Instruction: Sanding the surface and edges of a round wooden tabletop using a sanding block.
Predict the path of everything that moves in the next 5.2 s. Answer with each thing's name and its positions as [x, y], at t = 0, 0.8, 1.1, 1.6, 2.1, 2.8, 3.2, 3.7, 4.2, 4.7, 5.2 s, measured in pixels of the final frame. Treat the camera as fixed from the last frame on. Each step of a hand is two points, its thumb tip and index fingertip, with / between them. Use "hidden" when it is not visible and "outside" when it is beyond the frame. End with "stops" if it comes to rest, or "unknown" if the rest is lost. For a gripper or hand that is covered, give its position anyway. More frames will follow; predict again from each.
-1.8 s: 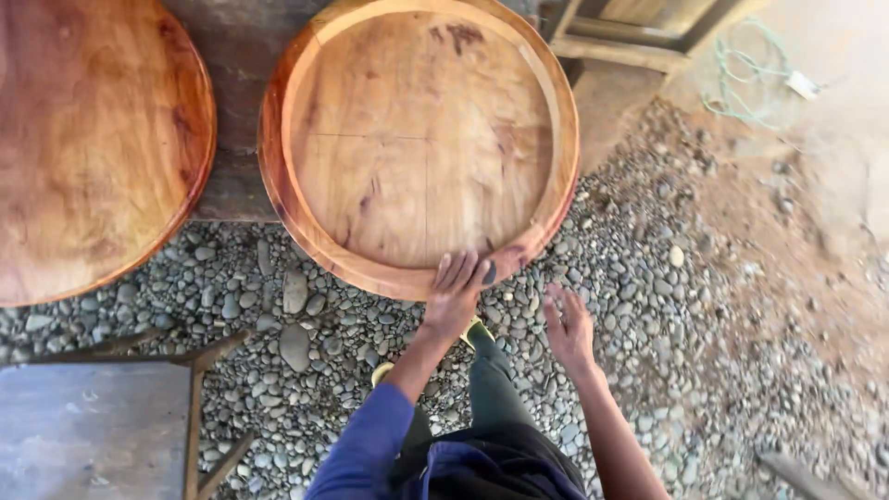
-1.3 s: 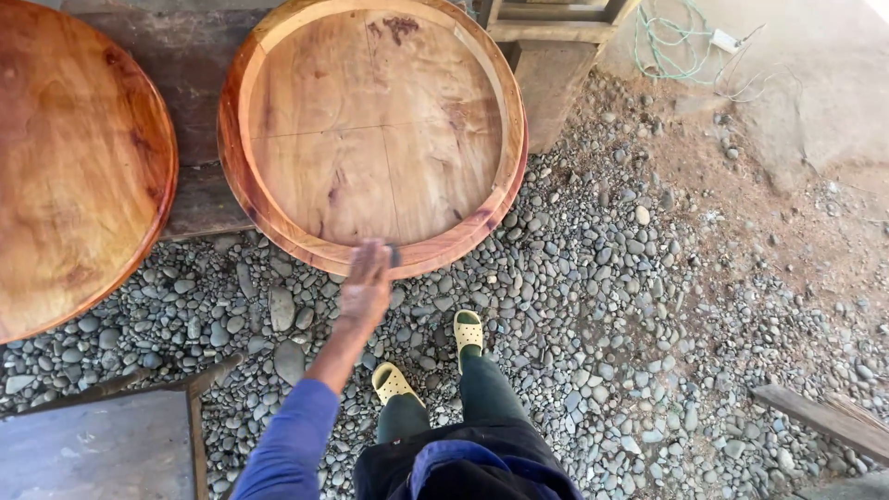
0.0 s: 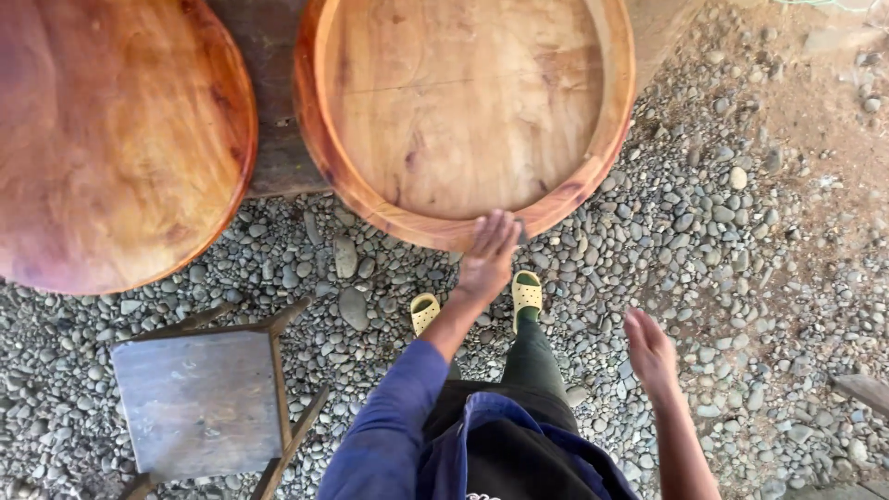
small dark gray sanding block: [513, 231] [354, 174] [385, 197] [367, 175] [399, 201] [381, 190] [389, 190] [434, 233] [429, 224] [389, 199] [352, 187]
left hand: [492, 239]/[505, 218] [368, 187]/[365, 182] [374, 201]/[382, 189] [385, 194]/[365, 170] [406, 202]/[394, 183] [379, 201]/[379, 190] [395, 209]/[389, 194] [431, 239]/[436, 222] [422, 220]/[419, 210] [397, 206]/[391, 187] [357, 188]/[352, 170]
right hand: [630, 317]/[634, 307] [494, 225]/[519, 188] [493, 226]/[517, 188] [491, 227]/[516, 190] [490, 225]/[515, 188] [492, 224]/[517, 187] [494, 223]/[519, 187] [492, 222]/[518, 187] [493, 219]/[519, 184] [494, 210]/[522, 179] [492, 202]/[521, 165]

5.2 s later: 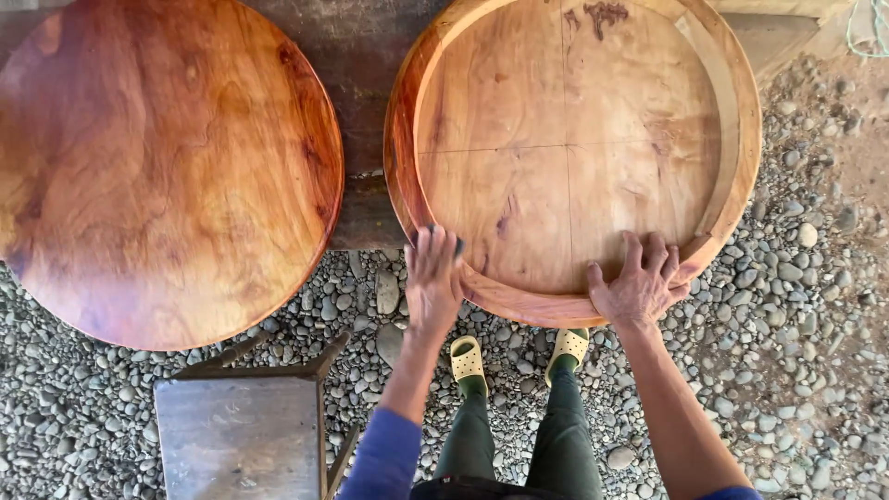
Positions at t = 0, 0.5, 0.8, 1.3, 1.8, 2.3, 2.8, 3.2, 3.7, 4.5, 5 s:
small dark gray sanding block: [447, 244] [456, 247] [412, 191] [430, 220] [440, 236] [408, 206] [410, 219] [470, 278] [450, 258] [417, 148] [415, 123]
left hand: [453, 247]/[448, 226] [460, 248]/[455, 227] [427, 205]/[411, 183] [444, 234]/[428, 215] [455, 248]/[437, 231] [419, 218]/[402, 201] [423, 233]/[403, 215] [477, 283]/[460, 265] [456, 260]/[438, 243] [428, 161]/[411, 138] [422, 141]/[408, 115]
right hand: [592, 271]/[628, 236] [596, 270]/[626, 233] [594, 266]/[627, 225] [589, 259]/[626, 219] [586, 259]/[623, 219] [590, 261]/[625, 219] [587, 258]/[625, 217] [588, 258]/[623, 215] [587, 258]/[621, 216] [583, 261]/[620, 223] [582, 261]/[616, 223]

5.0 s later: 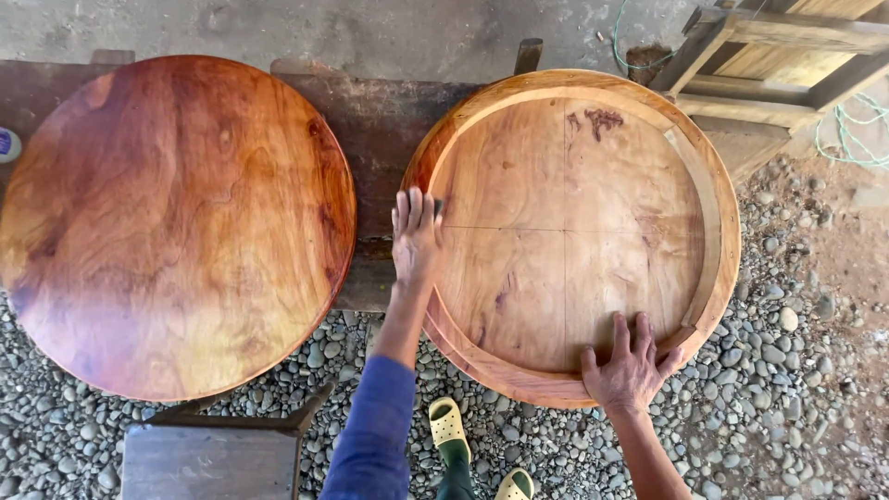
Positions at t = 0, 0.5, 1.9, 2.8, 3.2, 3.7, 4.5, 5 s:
small dark gray sanding block: [432, 210] [433, 232] [434, 290] [465, 334] [442, 284] [438, 223] [443, 184] [437, 234]
round wooden tabletop with raised rim: [567, 236] [567, 236] [567, 236] [567, 236] [567, 236] [572, 211] [571, 220] [572, 227]
left hand: [437, 226]/[426, 202] [441, 244]/[429, 218] [418, 285]/[432, 283] [464, 324]/[469, 315] [448, 291]/[445, 275] [444, 238]/[444, 219] [448, 197]/[448, 179] [439, 237]/[438, 216]
right hand: [588, 352]/[621, 316] [582, 357]/[620, 322] [602, 356]/[613, 336] [490, 351]/[479, 356] [559, 369]/[566, 366] [581, 346]/[660, 371] [579, 360]/[666, 384] [571, 352]/[658, 381]

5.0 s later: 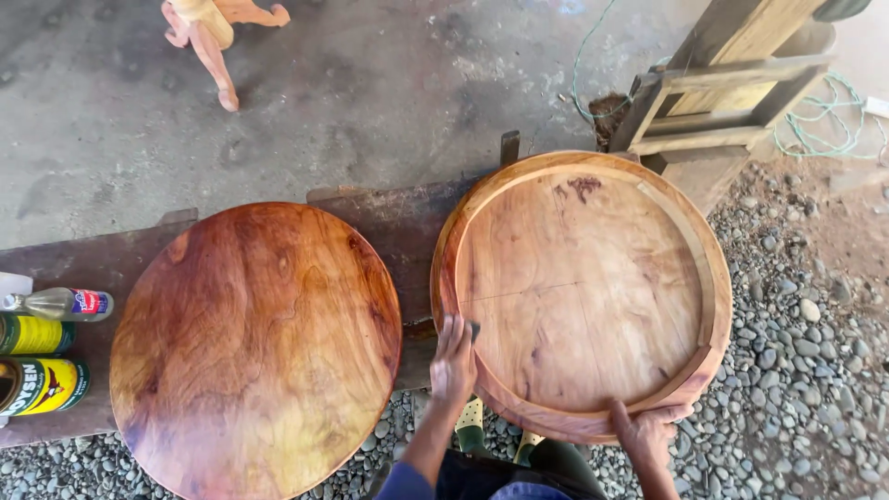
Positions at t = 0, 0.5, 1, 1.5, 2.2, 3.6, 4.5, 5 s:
small dark gray sanding block: [469, 332] [461, 318] [456, 310] [449, 314] [457, 369] [510, 387] [486, 332] [482, 327]
round wooden tabletop with raised rim: [581, 296] [584, 298] [593, 319] [594, 318] [592, 307] [593, 277] [598, 272] [590, 270]
left hand: [471, 334]/[466, 316] [468, 323]/[450, 303] [465, 307]/[437, 287] [462, 314]/[437, 298] [473, 363]/[439, 360] [515, 390]/[503, 370] [494, 336]/[481, 312] [492, 332]/[481, 311]
right hand: [611, 403]/[696, 414] [642, 391]/[716, 385] [671, 401]/[712, 384] [675, 393]/[711, 363] [694, 339]/[715, 297] [691, 356]/[741, 352] stops

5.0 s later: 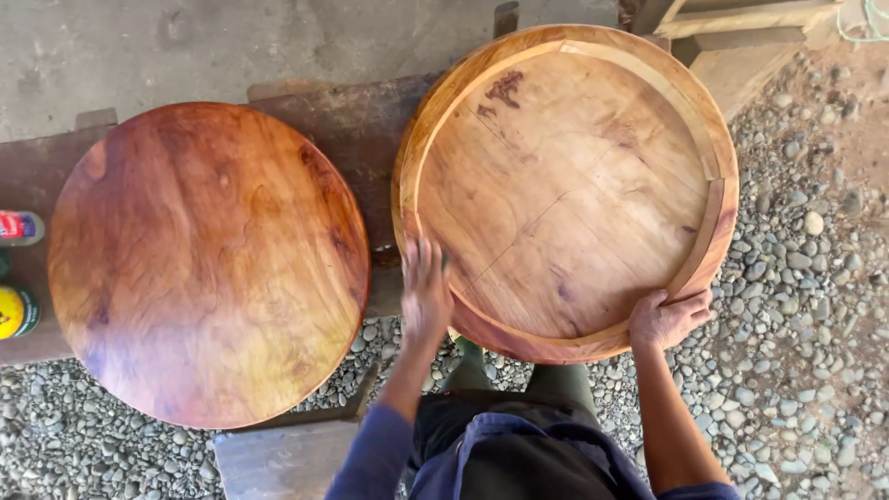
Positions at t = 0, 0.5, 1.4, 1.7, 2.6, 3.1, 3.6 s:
small dark gray sanding block: [439, 258] [477, 308] [474, 322] [406, 255] [452, 320] [544, 350] hidden
round wooden tabletop with raised rim: [565, 193] [556, 181] [553, 167] [551, 164] [547, 160] [551, 177] [551, 173]
left hand: [449, 264]/[438, 242] [485, 314]/[478, 290] [481, 329]/[468, 316] [414, 262]/[402, 255] [466, 327]/[451, 311] [543, 355]/[529, 335] [451, 348]/[441, 332]
right hand: [665, 292]/[718, 289] [655, 286]/[707, 282] [652, 266]/[706, 263] [655, 262]/[712, 258] stops

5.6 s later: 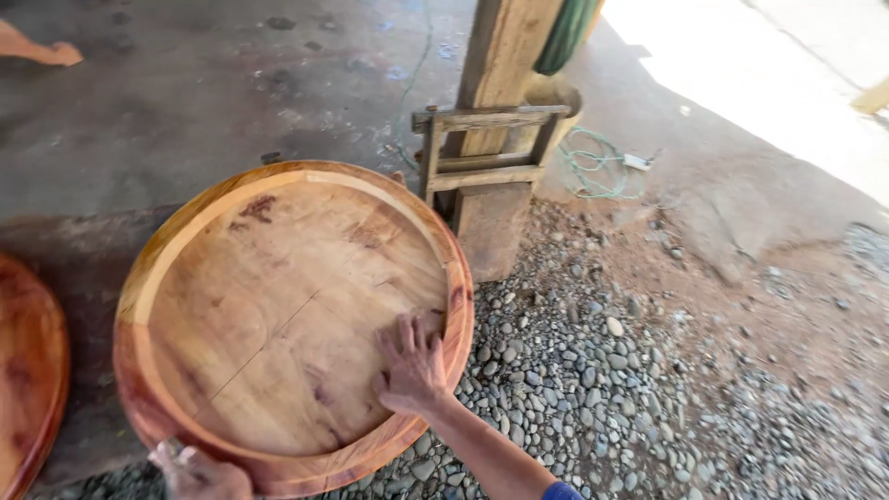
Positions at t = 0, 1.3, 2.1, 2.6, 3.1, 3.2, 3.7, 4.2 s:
small dark gray sanding block: hidden [263, 460] [216, 435] [269, 462] [217, 434] [185, 403] [183, 394] [162, 310]
round wooden tabletop with raised rim: [294, 325] [332, 281] [342, 280] [339, 282] [335, 282] [334, 277] [335, 280] [346, 286]
right hand: [382, 379]/[382, 330] [396, 352]/[398, 310] [400, 350]/[402, 309] [399, 347]/[400, 305] [396, 347]/[399, 305] [396, 348]/[399, 305] [397, 351]/[399, 308] [402, 360]/[403, 314]

